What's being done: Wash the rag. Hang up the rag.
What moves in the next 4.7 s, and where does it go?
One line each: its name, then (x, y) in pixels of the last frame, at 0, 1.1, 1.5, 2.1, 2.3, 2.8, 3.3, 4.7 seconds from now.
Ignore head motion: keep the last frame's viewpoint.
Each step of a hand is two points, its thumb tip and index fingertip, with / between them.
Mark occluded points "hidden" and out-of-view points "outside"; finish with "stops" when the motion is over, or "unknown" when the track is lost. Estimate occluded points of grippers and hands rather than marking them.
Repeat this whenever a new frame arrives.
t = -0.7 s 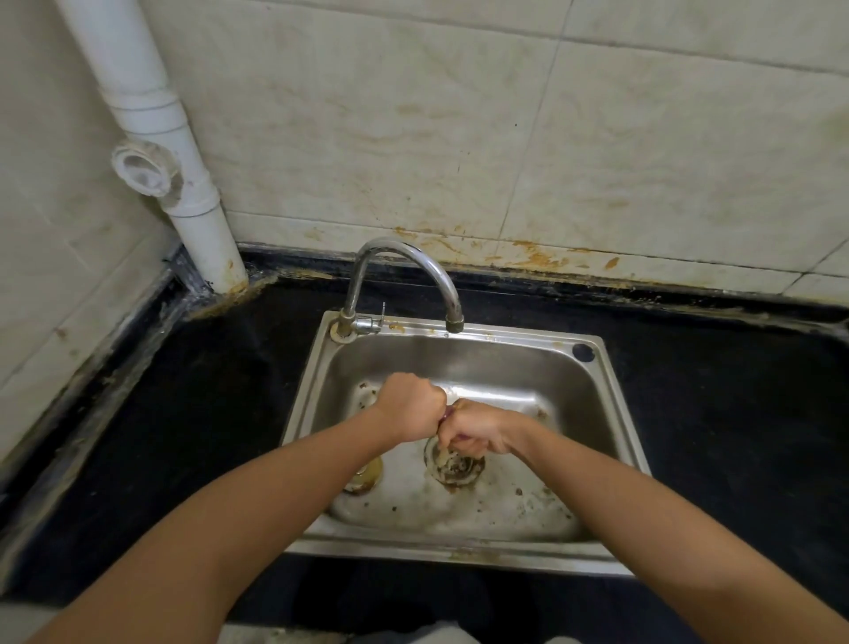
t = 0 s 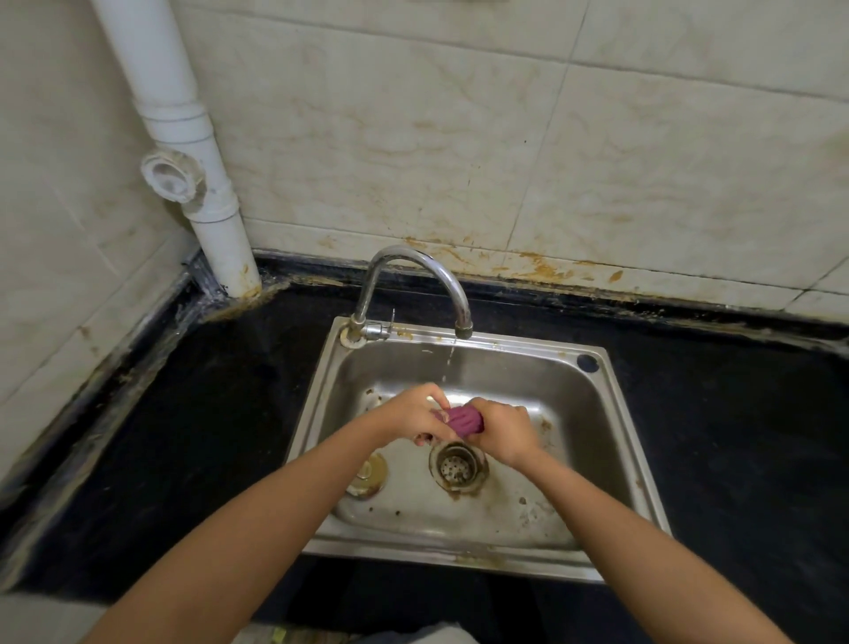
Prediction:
magenta rag: (463, 421) (464, 392) (474, 398) (513, 407) (534, 413) (627, 585) outside hidden
left hand: (453, 436)/(448, 409) (404, 433)/(411, 406) (465, 369)/(471, 363) (513, 367)/(504, 362) (543, 382)/(552, 363) (575, 482)/(625, 499) outside unknown
right hand: (461, 431)/(465, 414) (503, 359)/(496, 345) (478, 379)/(490, 378) (550, 381)/(543, 379) (554, 383)/(572, 377) outside unknown

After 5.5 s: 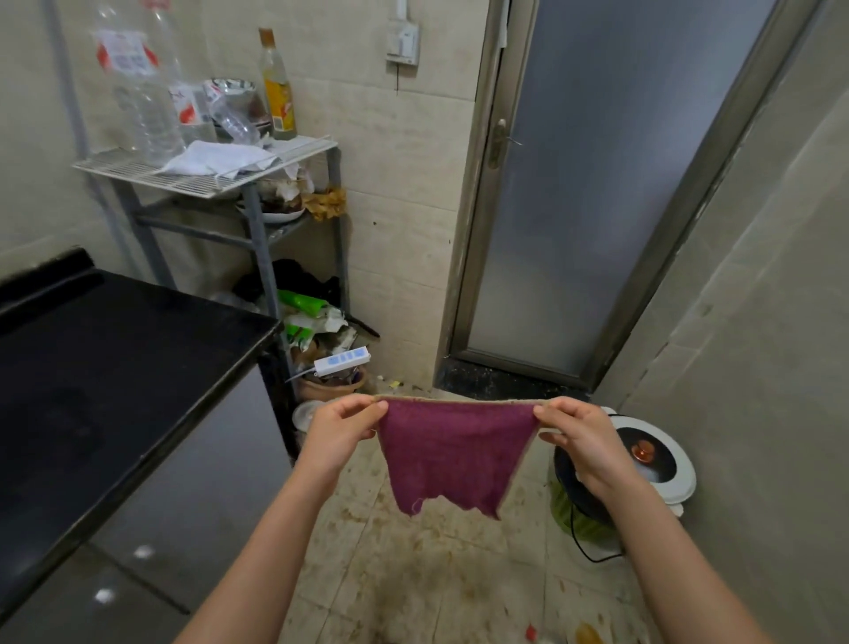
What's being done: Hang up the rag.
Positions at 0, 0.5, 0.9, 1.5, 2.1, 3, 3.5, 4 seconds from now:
magenta rag: (454, 451) (483, 353) (530, 301) (523, 255) (462, 211) (366, 160) (334, 146) (303, 142)
left hand: (386, 400)/(395, 408) (435, 328)/(441, 328) (479, 289)/(497, 284) (480, 247)/(491, 247) (426, 209)/(437, 202) (335, 163)/(349, 150) (297, 138)/(309, 135) (259, 121)/(271, 125)
right hand: (529, 407)/(528, 413) (543, 336)/(542, 336) (574, 287)/(577, 286) (546, 234)/(549, 232) (472, 192)/(476, 188) (365, 138)/(369, 133) (336, 125)/(338, 117) (299, 107)/(297, 108)

